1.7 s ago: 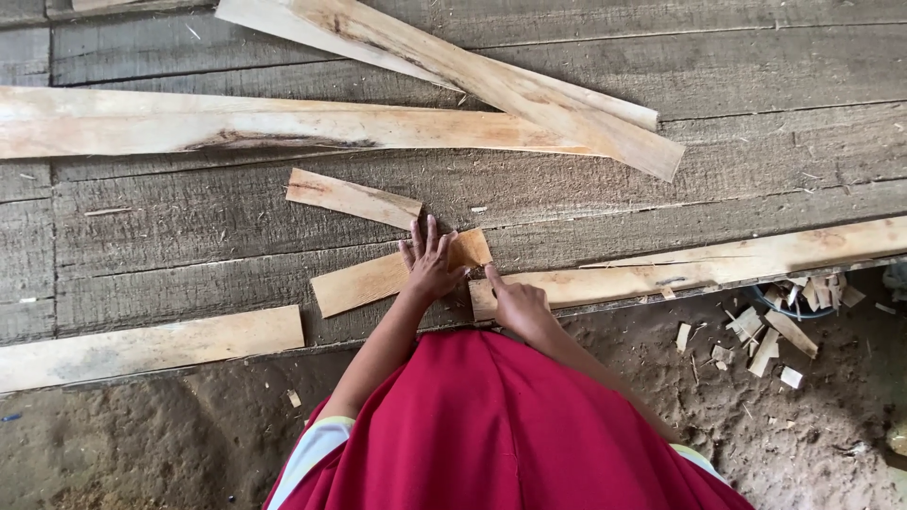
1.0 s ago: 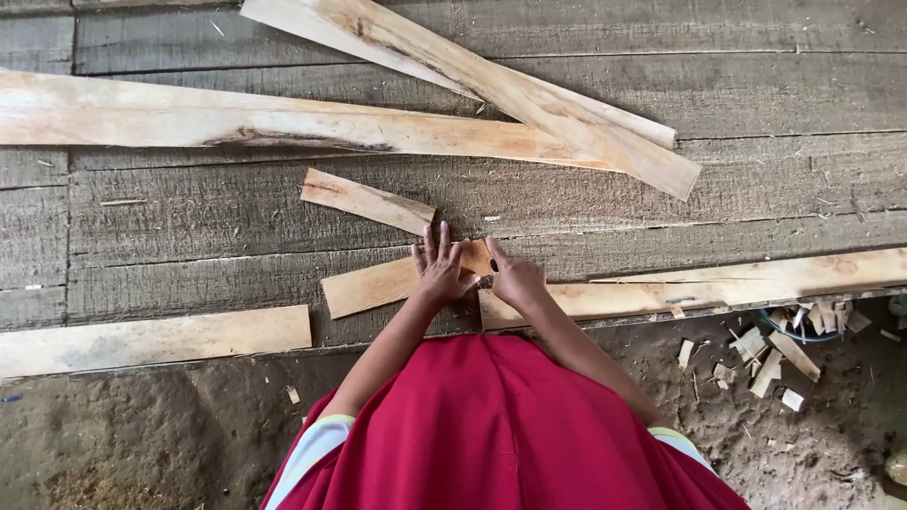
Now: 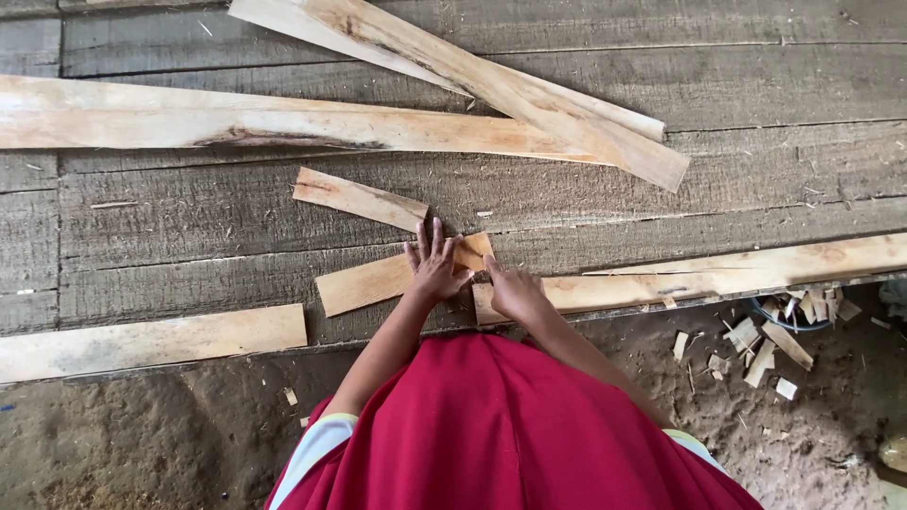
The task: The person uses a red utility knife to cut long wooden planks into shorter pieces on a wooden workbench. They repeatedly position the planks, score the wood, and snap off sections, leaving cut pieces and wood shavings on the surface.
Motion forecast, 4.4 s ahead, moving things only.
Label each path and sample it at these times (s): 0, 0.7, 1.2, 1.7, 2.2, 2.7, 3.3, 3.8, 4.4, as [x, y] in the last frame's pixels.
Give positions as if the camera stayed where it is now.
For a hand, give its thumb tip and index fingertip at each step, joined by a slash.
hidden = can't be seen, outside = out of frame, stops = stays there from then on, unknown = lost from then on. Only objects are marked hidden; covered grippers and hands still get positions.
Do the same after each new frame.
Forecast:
red utility knife: [488, 260] [491, 262] [487, 258] [485, 259] [494, 278] [504, 297] [489, 262] [487, 261] hidden
right hand: [500, 291]/[488, 265] [493, 273]/[487, 239] [492, 272]/[480, 236] [488, 272]/[478, 238] [502, 299]/[488, 267] [510, 306]/[496, 274] [492, 274]/[484, 241] [490, 275]/[482, 243] [500, 301]/[488, 268]

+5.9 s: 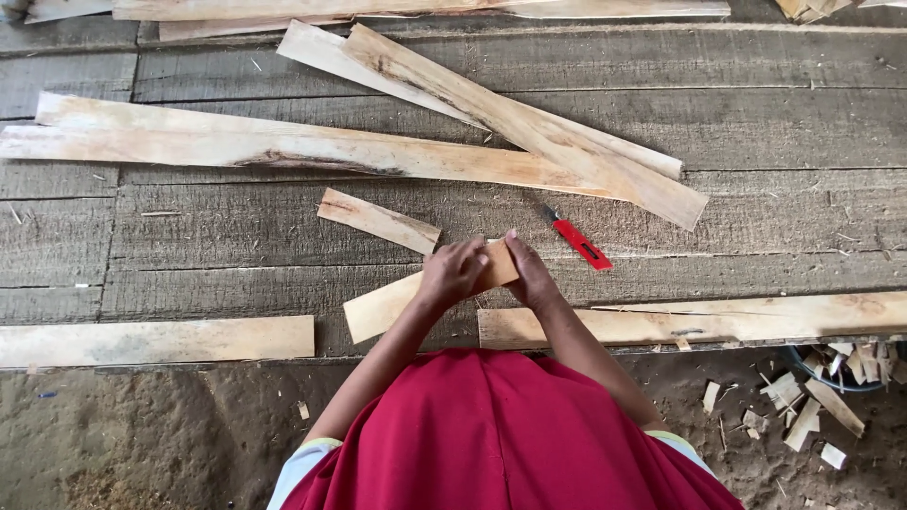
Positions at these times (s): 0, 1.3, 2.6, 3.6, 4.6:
short plain orange-tan wood strip: [429, 288] [417, 281] [399, 248] [401, 328] [403, 329]
left hand: [485, 261]/[483, 246] [465, 245]/[464, 239] [401, 267]/[398, 254] [402, 337]/[400, 302] [414, 347]/[401, 316]
right hand: [506, 227]/[498, 249] [507, 218]/[504, 216] [467, 276]/[454, 269] [434, 318]/[428, 308] [475, 333]/[475, 313]

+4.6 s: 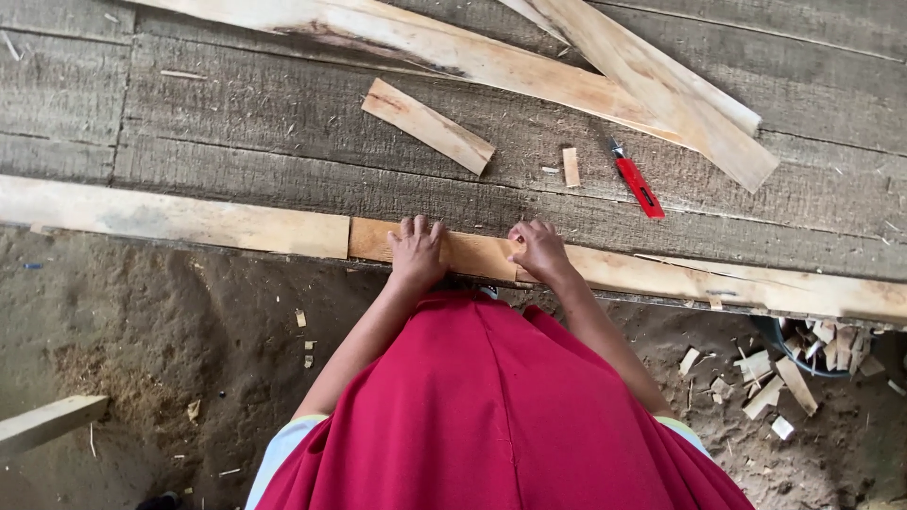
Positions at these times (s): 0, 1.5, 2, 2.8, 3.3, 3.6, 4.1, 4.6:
red utility knife: [638, 183] [638, 183] [638, 183] [638, 183] [638, 183] [638, 183] [640, 168] [469, 192]
short plain orange-tan wood strip: [434, 248] [453, 250] [438, 250] stops
left hand: [447, 266]/[438, 233] [371, 245]/[388, 225] [340, 233]/[347, 216] [350, 251]/[343, 218] [401, 223]/[402, 204] [542, 259]/[553, 237] [577, 259]/[583, 246] [428, 225]/[429, 219]
right hand: [511, 261]/[514, 241] [423, 262]/[423, 238] [382, 260]/[379, 225] [380, 257]/[377, 225] [440, 224]/[437, 205] [578, 208]/[587, 190] [639, 186]/[644, 172] [459, 196]/[464, 183]

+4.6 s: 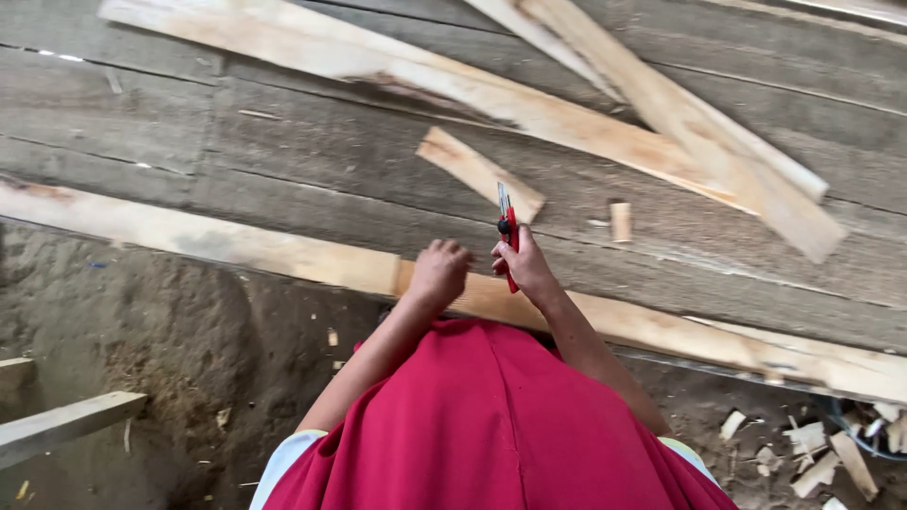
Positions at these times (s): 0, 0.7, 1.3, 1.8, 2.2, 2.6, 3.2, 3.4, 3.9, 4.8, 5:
red utility knife: [509, 241] [387, 293] [376, 289] [377, 291] [370, 290] [367, 295] [378, 285] [382, 289] [377, 302] [472, 268] [504, 240]
left hand: [466, 269]/[467, 264] [382, 284]/[379, 267] [377, 284]/[394, 267] [379, 281]/[395, 272] [378, 281]/[393, 271] [378, 281]/[397, 266] [376, 280]/[398, 262] [380, 277]/[400, 260] [377, 280]/[398, 260] [415, 261]/[409, 259] [444, 244]/[434, 227]
right hand: [499, 244]/[504, 231] [378, 316]/[391, 282] [364, 320]/[381, 286] [364, 320]/[382, 292] [366, 309]/[373, 296] [349, 308]/[365, 284] [368, 307]/[380, 289] [372, 310]/[386, 293] [363, 318]/[368, 300] [450, 286]/[474, 265] [496, 244]/[507, 244]

